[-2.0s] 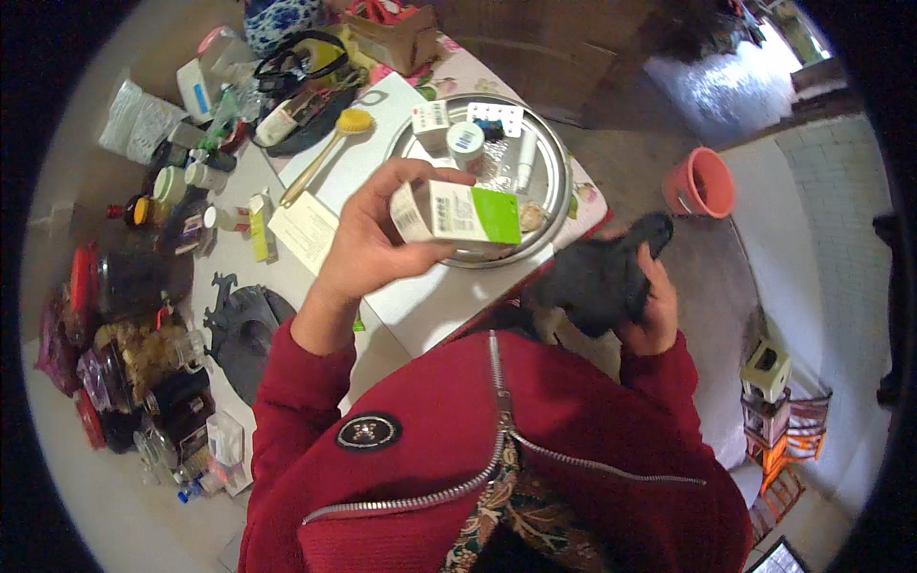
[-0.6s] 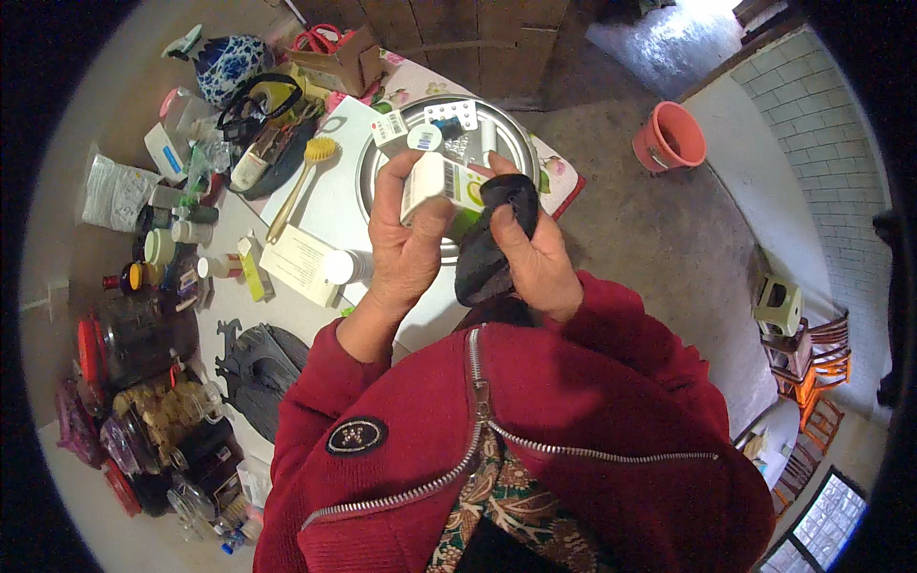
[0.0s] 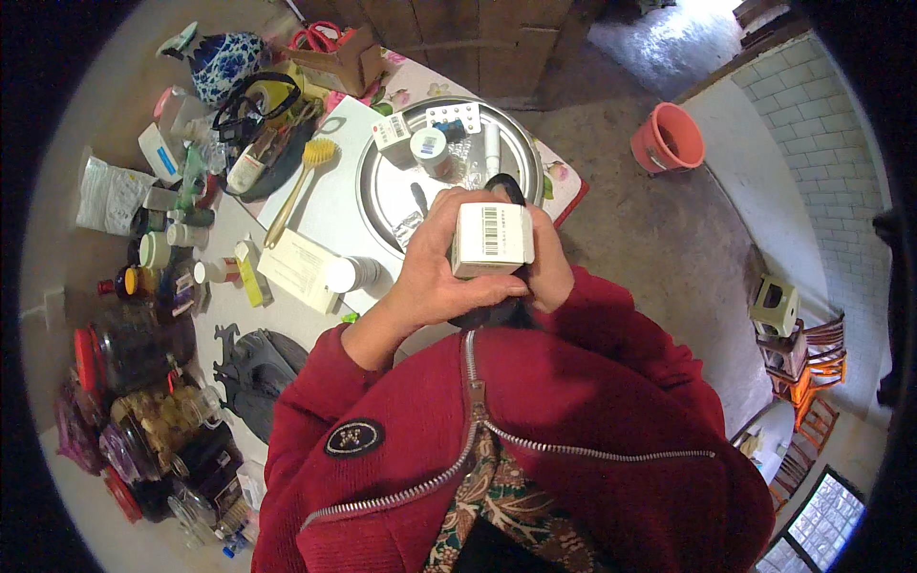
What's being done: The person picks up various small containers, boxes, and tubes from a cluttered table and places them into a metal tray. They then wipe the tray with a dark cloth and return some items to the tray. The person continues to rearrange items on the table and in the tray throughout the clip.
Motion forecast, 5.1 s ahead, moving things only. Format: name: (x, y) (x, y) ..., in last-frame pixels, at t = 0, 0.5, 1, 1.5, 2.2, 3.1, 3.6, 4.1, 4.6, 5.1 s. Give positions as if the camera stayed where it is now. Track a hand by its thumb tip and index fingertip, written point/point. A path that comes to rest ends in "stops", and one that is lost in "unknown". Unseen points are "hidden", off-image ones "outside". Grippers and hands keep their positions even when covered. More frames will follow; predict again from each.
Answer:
white and green medicine box: (491, 239) (482, 253) (474, 266) (493, 254) (479, 216) (494, 261) (281, 266) (202, 316) (210, 306) (210, 306)
dark cloth: (504, 193) (485, 284) (493, 247) (553, 219) (528, 216) (494, 210) (573, 231) (607, 250) (587, 283) (574, 291)
left hand: (514, 283)/(490, 201) (498, 275)/(492, 225) (501, 270)/(490, 234) (507, 282)/(500, 239) (501, 277)/(463, 155) (496, 297)/(489, 208) (289, 322)/(263, 213) (211, 305)/(184, 318) (211, 301)/(177, 332) (451, 170)/(413, 137)
right hand: (505, 191)/(479, 206) (476, 255)/(470, 203) (480, 201)/(486, 197) (543, 179)/(533, 168) (527, 170)/(504, 166) (488, 181)/(486, 162) (588, 176)/(573, 177) (627, 206)/(614, 207) (614, 232)/(590, 239) (590, 253)/(557, 264)

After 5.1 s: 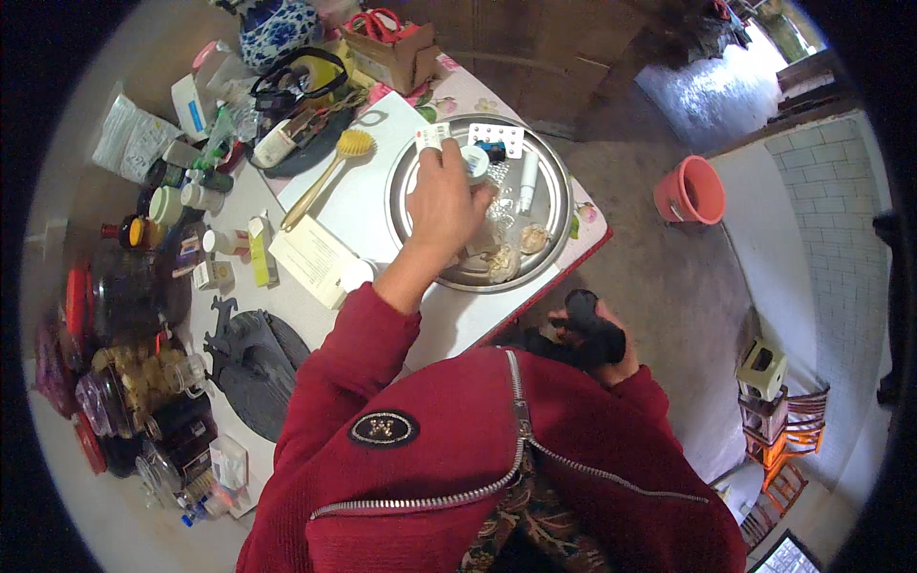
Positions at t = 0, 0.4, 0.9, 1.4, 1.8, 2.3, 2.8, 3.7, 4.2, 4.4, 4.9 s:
dark cloth: (580, 332) (591, 340) (635, 288) (516, 255) (560, 244) (525, 251) (507, 216) (513, 239) (511, 232) (503, 230) (545, 290)
pill bottle with orange label: (474, 163) (480, 185) (507, 248) (506, 272) (505, 291) (491, 272) (512, 287) (473, 237) (462, 241) (466, 245) (502, 309)
left hand: (488, 193)/(457, 151) (488, 193)/(468, 159) (521, 281)/(519, 222) (515, 312)/(518, 272) (504, 306)/(509, 268) (497, 289)/(493, 246) (512, 303)/(518, 253) (489, 262)/(476, 208) (475, 238)/(465, 222) (491, 249)/(472, 228) (500, 328)/(510, 271)
right hand: (603, 299)/(569, 304) (604, 323)/(571, 324) (671, 275)/(648, 254) (516, 233)/(527, 219) (552, 256)/(552, 228) (520, 229)/(526, 215) (501, 201)/(511, 189) (511, 201)/(499, 214) (490, 275)/(511, 223) (488, 260)/(506, 218) (519, 260)/(503, 259)

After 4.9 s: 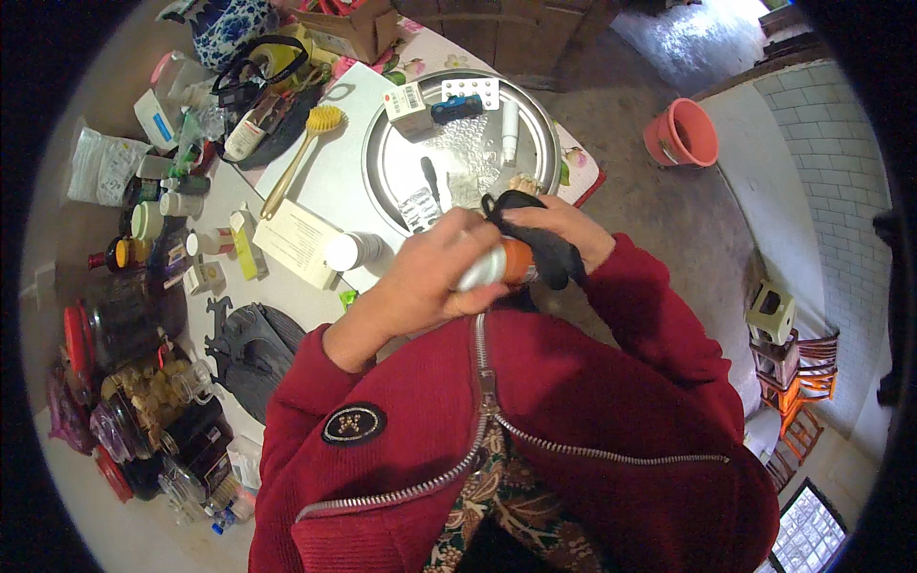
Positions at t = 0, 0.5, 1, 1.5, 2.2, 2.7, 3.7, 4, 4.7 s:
dark cloth: (539, 241) (587, 251) (383, 248) (505, 251) (599, 259) (609, 264) (448, 206) (476, 217) (453, 209)
pill bottle with orange label: (494, 265) (541, 284) (212, 280) (211, 317) (218, 281) stops
left hand: (495, 285)/(497, 223) (520, 320)/(536, 284) (234, 281)/(190, 266) (206, 309)/(178, 314) (230, 275)/(194, 281) (401, 140)/(365, 80) (484, 248)/(468, 195) (481, 248)/(477, 195) (488, 259)/(481, 206)
right hand: (508, 212)/(491, 213) (521, 244)/(503, 231) (417, 298)/(371, 260) (325, 455)/(260, 426) (600, 242)/(592, 221) (628, 238)/(607, 238) (448, 231)/(451, 175) (479, 167)/(481, 163) (459, 210)/(470, 177)

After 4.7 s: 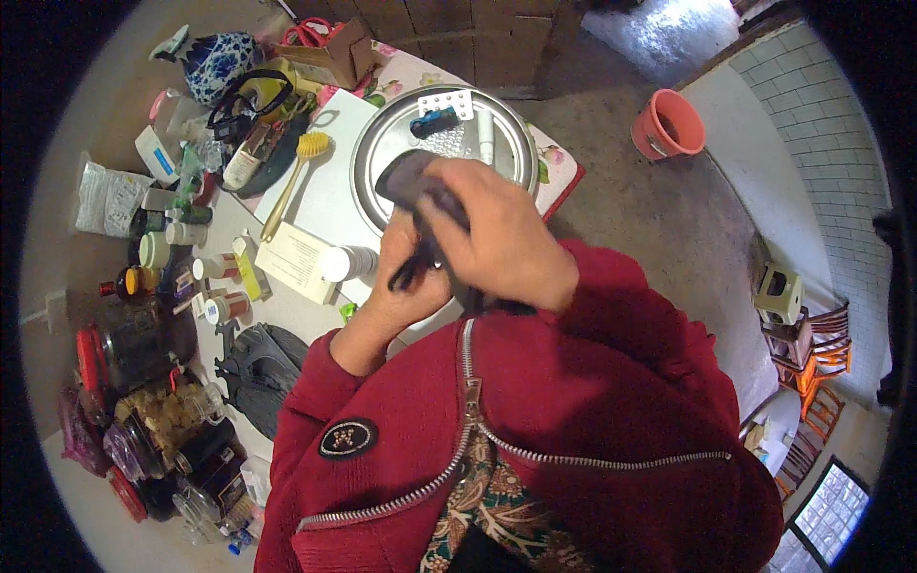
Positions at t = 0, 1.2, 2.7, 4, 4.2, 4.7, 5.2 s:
dark cloth: (424, 208) (493, 210) (471, 195) (583, 239) (580, 251) (570, 249) (591, 266)
small white box with red logo: hidden (438, 208) (446, 226) (188, 226) (186, 234) (207, 247) (207, 247)
left hand: (467, 255)/(455, 206) (456, 237)/(429, 168) (454, 242)/(436, 194) (200, 225)/(176, 222) (205, 238)/(187, 240) (228, 180)/(204, 159) (420, 134)/(423, 121)
right hand: (429, 208)/(437, 177) (506, 154)/(473, 155) (458, 148)/(456, 160) (572, 206)/(554, 220) (571, 214)/(550, 231) (559, 212)/(538, 229) (586, 227)/(561, 240)

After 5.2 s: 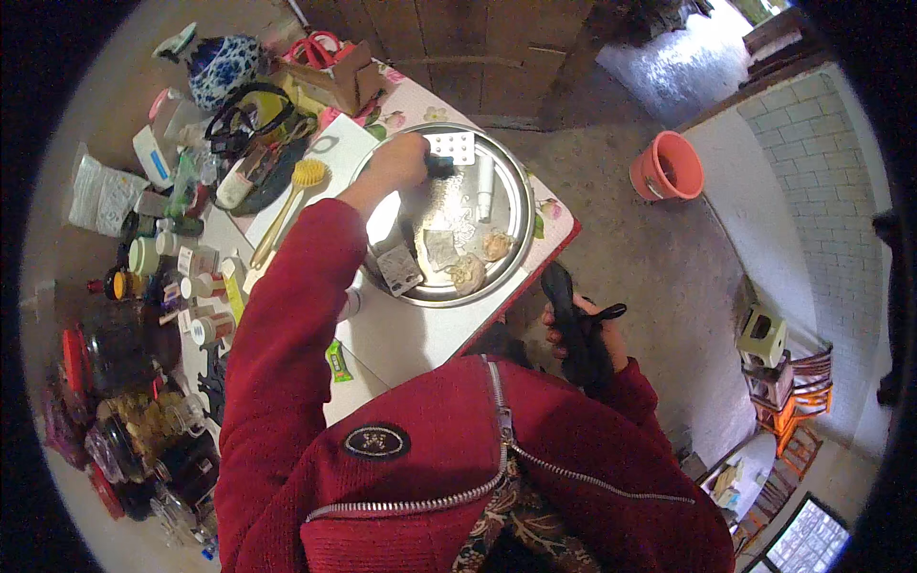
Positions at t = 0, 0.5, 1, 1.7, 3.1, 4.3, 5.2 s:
dark cloth: (576, 329) (567, 307) (562, 291) (574, 294) (554, 315) (531, 324) (561, 324)
blue toy car: (437, 166) (432, 178) (417, 239) (331, 382) (275, 346) stops
white pill bottle: (351, 302) (351, 302) (351, 302) (351, 302) (240, 329) (224, 331) (224, 331)
left hand: (418, 172)/(423, 157) (400, 187)/(427, 169) (380, 232)/(442, 244) (321, 382)/(322, 376) (244, 330)/(221, 320) (378, 297)/(353, 263) (426, 261)/(434, 236)
right hand: (575, 291)/(549, 301) (570, 266)/(540, 275) (572, 241)/(537, 254) (578, 255)/(574, 251) (560, 284)/(556, 282) (536, 297)/(533, 296) (566, 290)/(562, 290)

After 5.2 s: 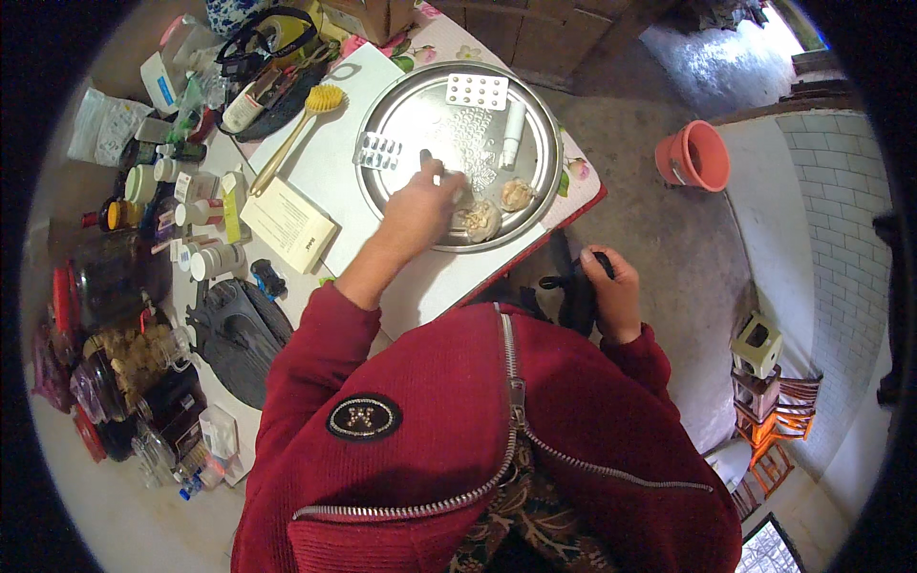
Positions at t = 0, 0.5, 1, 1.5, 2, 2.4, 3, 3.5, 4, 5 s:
dark cloth: (573, 289) (577, 284) (581, 281) (579, 278) (577, 280) (574, 286) (577, 200) (612, 190) (558, 179) (576, 285)
small white sachet: (460, 193) (459, 190) (475, 124) (452, 143) (473, 145) (470, 146) stops
white tube: (512, 133) (512, 133) (512, 133) (512, 133) (512, 133) (519, 118) (539, 173) (527, 189) (530, 216) (250, 247)
left hand: (439, 202)/(452, 177) (449, 166)/(450, 163) (463, 111)/(469, 107) (454, 138)/(444, 130) (471, 135)/(459, 110) (516, 136)/(507, 112) (528, 165)/(542, 170) (526, 224)/(528, 200) (496, 234)/(512, 194) (261, 251)/(245, 248)
right hand: (584, 255)/(579, 254) (588, 255)/(581, 257) (596, 256)/(591, 255) (590, 251)/(585, 250) (588, 252)/(584, 249) (589, 256)/(585, 253) (591, 197)/(599, 168) (633, 159)/(618, 151) (565, 174)/(571, 163) (579, 255)/(575, 257)

